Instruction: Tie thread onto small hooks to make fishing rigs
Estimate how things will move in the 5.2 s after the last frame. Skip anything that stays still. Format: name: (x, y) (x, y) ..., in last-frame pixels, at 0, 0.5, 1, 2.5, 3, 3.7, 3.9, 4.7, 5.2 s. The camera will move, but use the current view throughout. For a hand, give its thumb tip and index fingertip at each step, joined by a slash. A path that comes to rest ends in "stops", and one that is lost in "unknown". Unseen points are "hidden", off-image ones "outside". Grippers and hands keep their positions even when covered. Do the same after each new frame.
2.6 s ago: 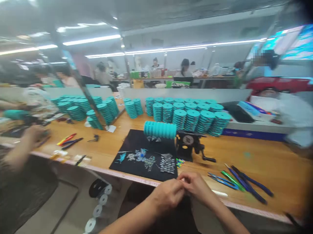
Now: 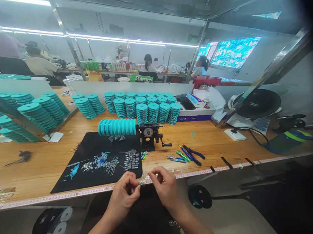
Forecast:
fishing line rig with small teal sleeve: (142, 184) (143, 185) (143, 175) (146, 183) (146, 182) (144, 184) (143, 185) (138, 195) (140, 201)
left hand: (139, 183)/(138, 188) (142, 186)/(139, 192) (141, 187)/(146, 192) (145, 185)/(147, 186) (147, 184)/(147, 192) (144, 186)/(144, 190) (143, 187)/(143, 191) (137, 200)/(138, 208) (141, 201)/(140, 215)
right hand: (149, 172)/(150, 177) (144, 190)/(145, 200) (139, 176)/(139, 180) (145, 189)/(148, 188) (145, 190)/(146, 194) (144, 196)/(150, 196) (144, 199)/(150, 198) (145, 193)/(143, 193) (139, 198)/(141, 201)

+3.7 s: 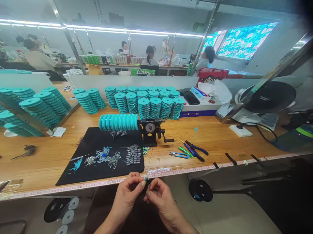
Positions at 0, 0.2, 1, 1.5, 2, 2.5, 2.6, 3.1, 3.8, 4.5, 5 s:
fishing line rig with small teal sleeve: (146, 179) (145, 181) (140, 191) (142, 196) (141, 203) (137, 208) (136, 210) (125, 221) (129, 217) hidden hidden
clear-handled threading needle: (78, 158) (78, 158) (78, 158) (78, 158) (78, 158) (78, 158) (78, 158) (78, 158) (78, 158) (78, 158) (84, 167)
left hand: (146, 182)/(146, 186) (145, 183)/(145, 186) (139, 196)/(140, 203) (143, 196)/(142, 209) (141, 199)/(137, 210) (139, 203)/(133, 214) (138, 208)/(132, 218) (123, 221)/(120, 227) (126, 223)/(124, 229) (68, 154)/(69, 157) (83, 153)/(83, 154)
right hand: (146, 192)/(152, 191) (146, 194)/(152, 193) (147, 189)/(145, 188) (141, 194)/(143, 197) (138, 199)/(140, 201) (136, 203)/(138, 205) (134, 209)/(136, 210) (130, 228)/(128, 226) (129, 215)/(133, 222) unknown

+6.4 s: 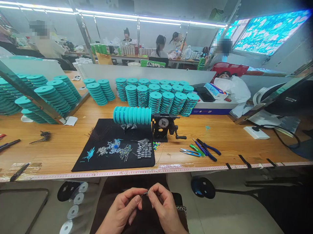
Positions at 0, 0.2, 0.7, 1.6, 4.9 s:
dark blue pliers: (209, 150) (209, 150) (209, 150) (209, 150) (200, 176)
clear-handled threading needle: (138, 198) (139, 198) (139, 199) (140, 199) (149, 200)
left hand: (142, 196)/(147, 192) (142, 196)/(147, 193) (142, 196)/(147, 192) (144, 196)/(149, 192) (144, 196)/(146, 200)
right hand: (149, 191)/(151, 200) (149, 191)/(150, 200) (149, 190)/(150, 200) (150, 190)/(151, 200) (203, 168)/(188, 167)

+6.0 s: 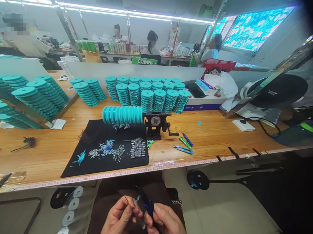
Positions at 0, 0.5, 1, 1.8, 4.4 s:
fishing line rig with small teal sleeve: (137, 201) hidden hidden (131, 196) (104, 220)
dark blue pliers: (149, 206) (206, 150) (204, 147) stops
light blue thread snips: (183, 150) (183, 150) (180, 148) (141, 202) (183, 147)
clear-handled threading needle: (141, 221) hidden hidden (133, 207) outside
right hand: (156, 205)/(153, 225) (208, 152)/(206, 154) (186, 151)/(182, 150) (139, 193)/(144, 212) unknown

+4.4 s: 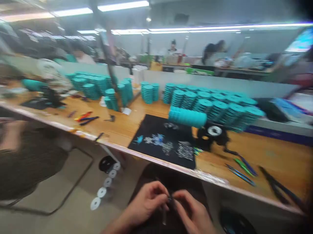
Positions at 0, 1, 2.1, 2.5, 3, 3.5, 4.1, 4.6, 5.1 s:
fishing line rig with small teal sleeve: (171, 198) (179, 223) (167, 226) (172, 227) (180, 223) (199, 203) (199, 208) (199, 212) (195, 215)
clear-handled threading needle: (164, 215) outside outside outside outside (169, 199) (162, 160) stops
left hand: (172, 200)/(170, 200) (179, 223)/(176, 222) (168, 225)/(165, 223) (174, 229)/(171, 226) outside/(181, 221) (167, 158)/(169, 161) unknown

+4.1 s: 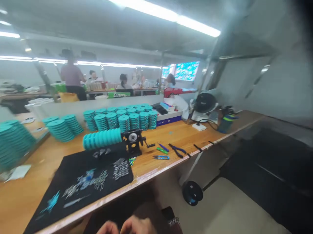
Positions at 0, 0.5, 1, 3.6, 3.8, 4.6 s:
fishing line rig with small teal sleeve: (126, 212) (124, 216) (122, 224) hidden hidden (125, 221)
right hand: outside (129, 216)/(129, 222) (125, 220)/(126, 230) unknown

